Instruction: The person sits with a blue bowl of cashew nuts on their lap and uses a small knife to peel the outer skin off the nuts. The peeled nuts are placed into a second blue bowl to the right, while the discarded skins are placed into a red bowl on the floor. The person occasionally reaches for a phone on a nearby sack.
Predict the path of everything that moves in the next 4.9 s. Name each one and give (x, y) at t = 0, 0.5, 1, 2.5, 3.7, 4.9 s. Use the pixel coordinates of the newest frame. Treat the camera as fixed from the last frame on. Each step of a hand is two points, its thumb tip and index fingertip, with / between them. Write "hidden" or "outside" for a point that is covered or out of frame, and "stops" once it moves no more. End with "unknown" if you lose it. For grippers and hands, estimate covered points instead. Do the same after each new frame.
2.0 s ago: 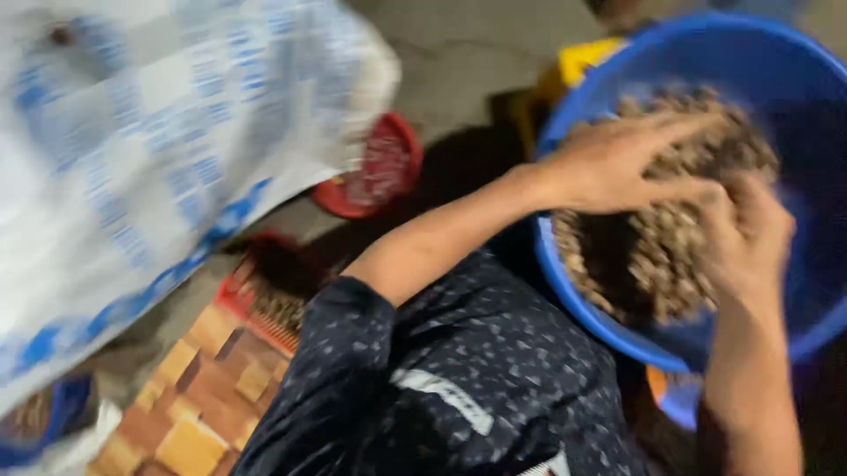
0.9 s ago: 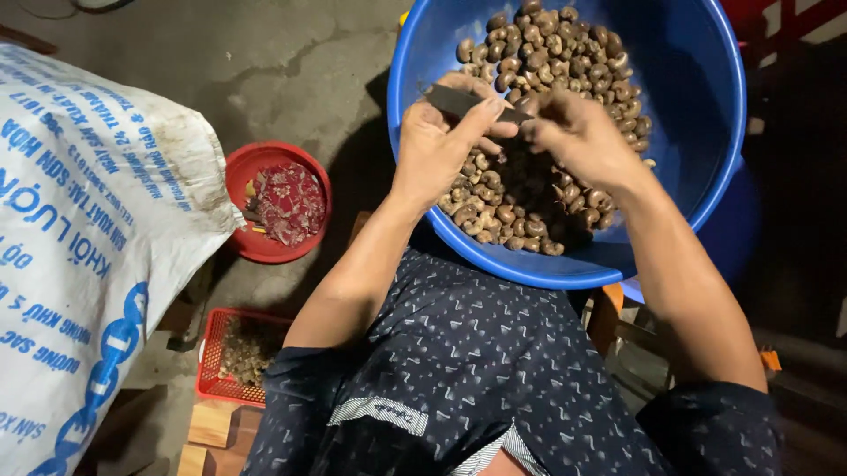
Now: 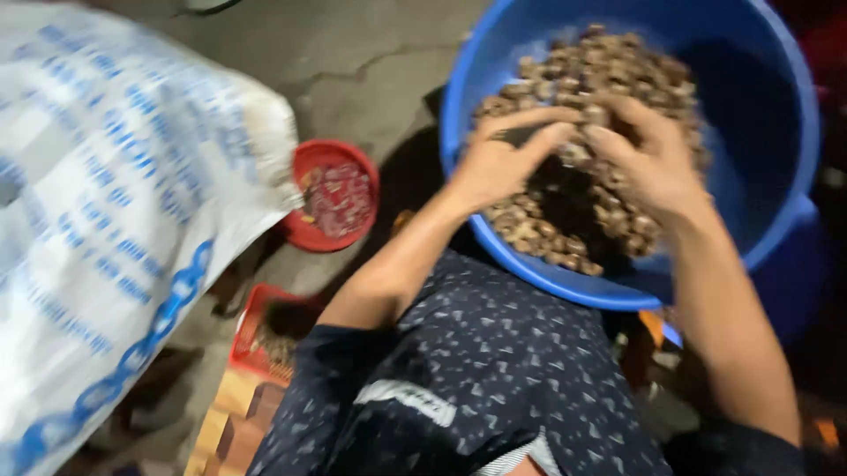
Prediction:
small dark knife: (521, 135) (542, 127) (536, 115) (541, 117) (520, 121) (520, 120)
left hand: (566, 127)/(577, 121) (559, 138)/(576, 115) (557, 123)/(579, 101) (572, 119)/(590, 111) (547, 120)/(561, 110) (541, 120)/(557, 108)

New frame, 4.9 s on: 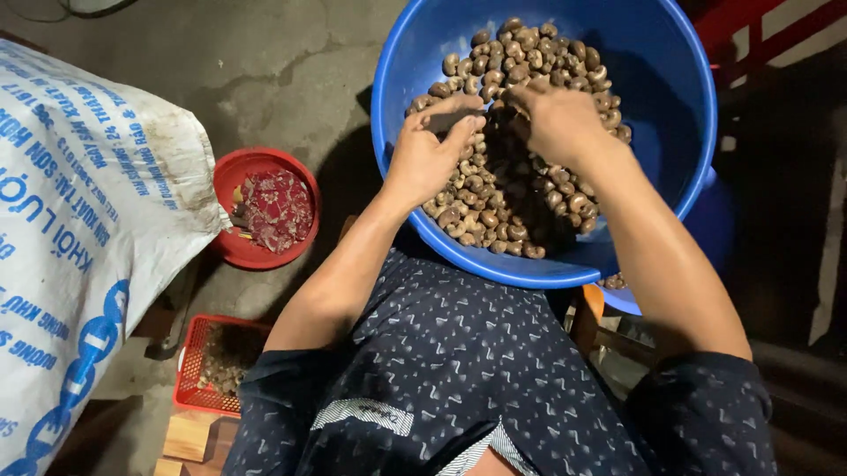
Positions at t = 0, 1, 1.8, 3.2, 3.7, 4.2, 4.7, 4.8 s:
small dark knife: (451, 120) (451, 128) (441, 123) (437, 120) stops
left hand: (472, 119)/(485, 106) (487, 120)/(502, 100) (482, 113)/(497, 100) (476, 103)/(488, 89) (476, 102)/(488, 89) (485, 107)/(494, 93) (479, 105)/(497, 93) (479, 103)/(491, 91)
right hand: (561, 131)/(512, 91) (504, 110)/(510, 84) (506, 121)/(509, 91) (499, 120)/(506, 83) (498, 125)/(505, 91) (491, 125)/(492, 96) (505, 122)/(495, 88) (506, 117)/(496, 82)

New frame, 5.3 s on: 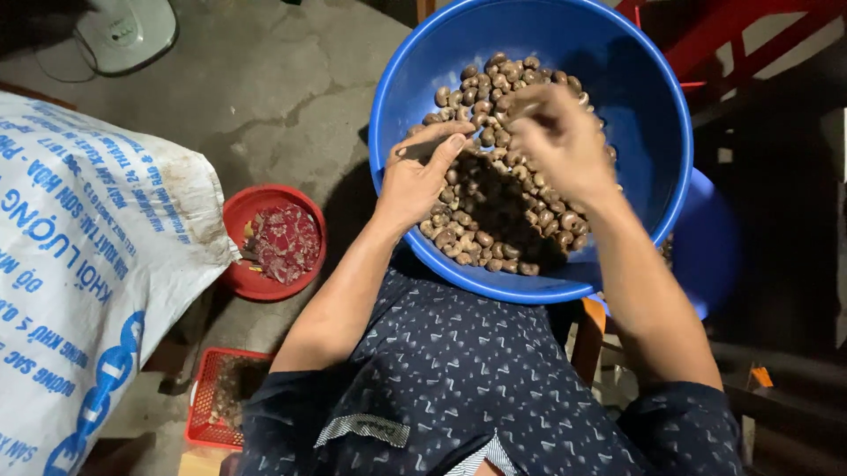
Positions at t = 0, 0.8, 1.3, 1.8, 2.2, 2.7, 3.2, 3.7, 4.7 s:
small dark knife: (423, 149) (435, 151) (442, 157) (435, 151) (432, 145) (447, 139) (452, 141) (454, 141) (461, 141)
brown cashew nut: hidden hidden hidden (485, 138) (486, 132) (507, 127) (517, 124) (513, 129) (514, 134)
left hand: (458, 137)/(471, 131) (463, 145)/(476, 134) (478, 147)/(488, 138) (480, 135)/(491, 125) (477, 132)/(489, 124) (473, 136)/(492, 124) (480, 142)/(499, 129) stops
right hand: (520, 121)/(514, 102) (731, 112)/(747, 92) (545, 147)/(537, 135) (484, 143)/(481, 131) (485, 141)/(484, 124) (505, 142)/(507, 129) (515, 136)/(520, 112) (510, 137)/(514, 119) (508, 137)/(513, 128)

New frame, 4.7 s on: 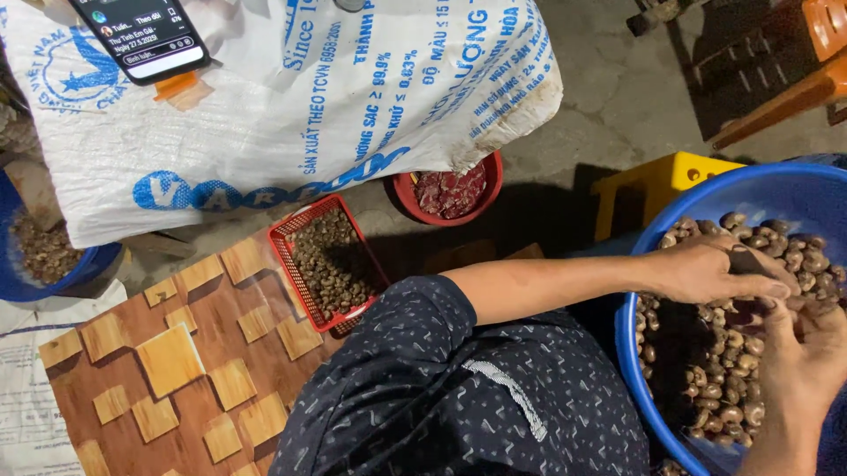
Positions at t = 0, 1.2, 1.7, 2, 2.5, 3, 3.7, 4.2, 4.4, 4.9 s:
small dark knife: (749, 263) (750, 255) (719, 256) (735, 252) (753, 257) (754, 260) (746, 250) (750, 251) (751, 246) (762, 245)
brown cashew nut: (781, 299) (795, 289) hidden hidden hidden hidden hidden hidden hidden hidden
left hand: (777, 287)/(795, 291) (776, 277)/(800, 275) (774, 283)/(784, 278) (773, 280)/(786, 278) (798, 283)/(793, 289) (803, 285)/(801, 289) (789, 273)/(784, 271) (800, 278)/(797, 275) (806, 273)/(808, 272) (808, 267)/(818, 272)
right hand: (774, 296)/(784, 294) (789, 298)/(799, 290) outside outside (784, 332)/(793, 330) (690, 325)/(690, 320) (711, 285)/(719, 283) (778, 283)/(767, 268) (778, 281)/(767, 268) (793, 288)/(781, 278)

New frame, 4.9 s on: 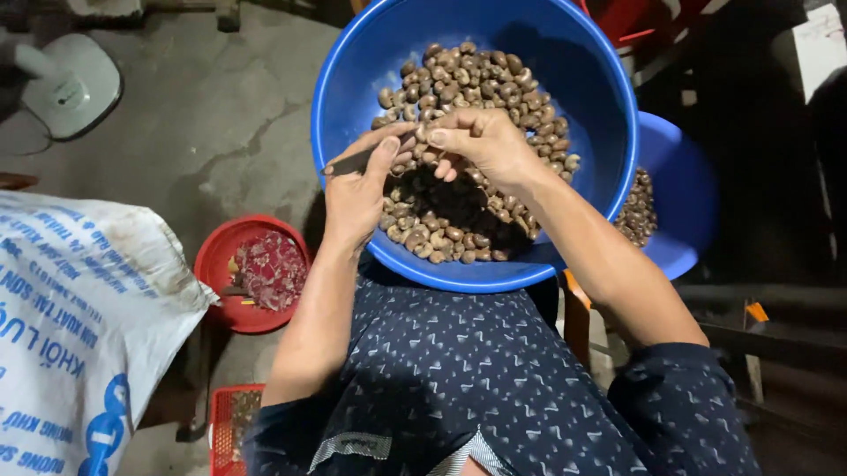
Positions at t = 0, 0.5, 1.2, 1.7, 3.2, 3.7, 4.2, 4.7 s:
right hand: (433, 135)/(427, 131) (427, 143)/(425, 137) (420, 145)/(422, 125) (466, 110)/(468, 95) (429, 137)/(427, 134) (414, 142)/(413, 115) (422, 135)/(423, 114) (422, 130)/(410, 119)

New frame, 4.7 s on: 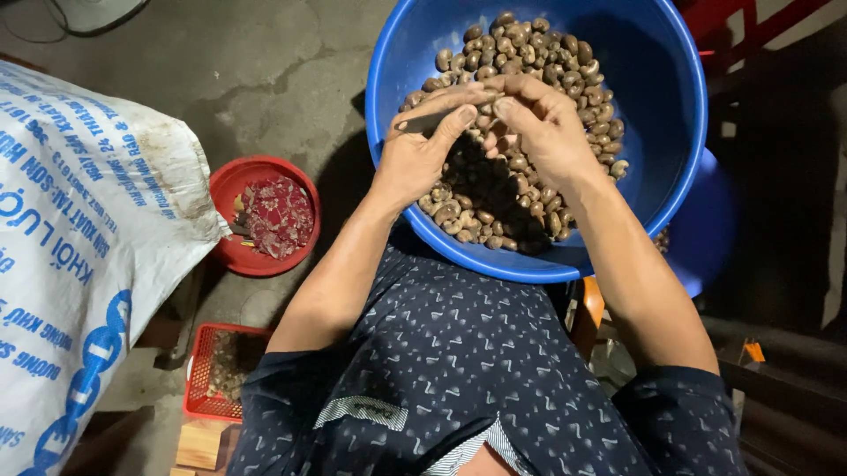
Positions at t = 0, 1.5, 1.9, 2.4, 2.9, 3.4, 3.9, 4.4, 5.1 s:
left hand: (473, 109)/(491, 97) (462, 112)/(476, 103) (472, 109)/(480, 105) (474, 114)/(482, 109) (467, 108)/(473, 98) (465, 103)/(476, 86) (477, 108)/(491, 93) stops
right hand: (495, 103)/(481, 89) (727, 99)/(749, 66) (494, 140)/(491, 135) (488, 145)/(471, 126) (484, 110)/(488, 106) (504, 98)/(489, 86) (510, 96)/(492, 88) (488, 114)/(489, 100) (494, 114)/(501, 95)

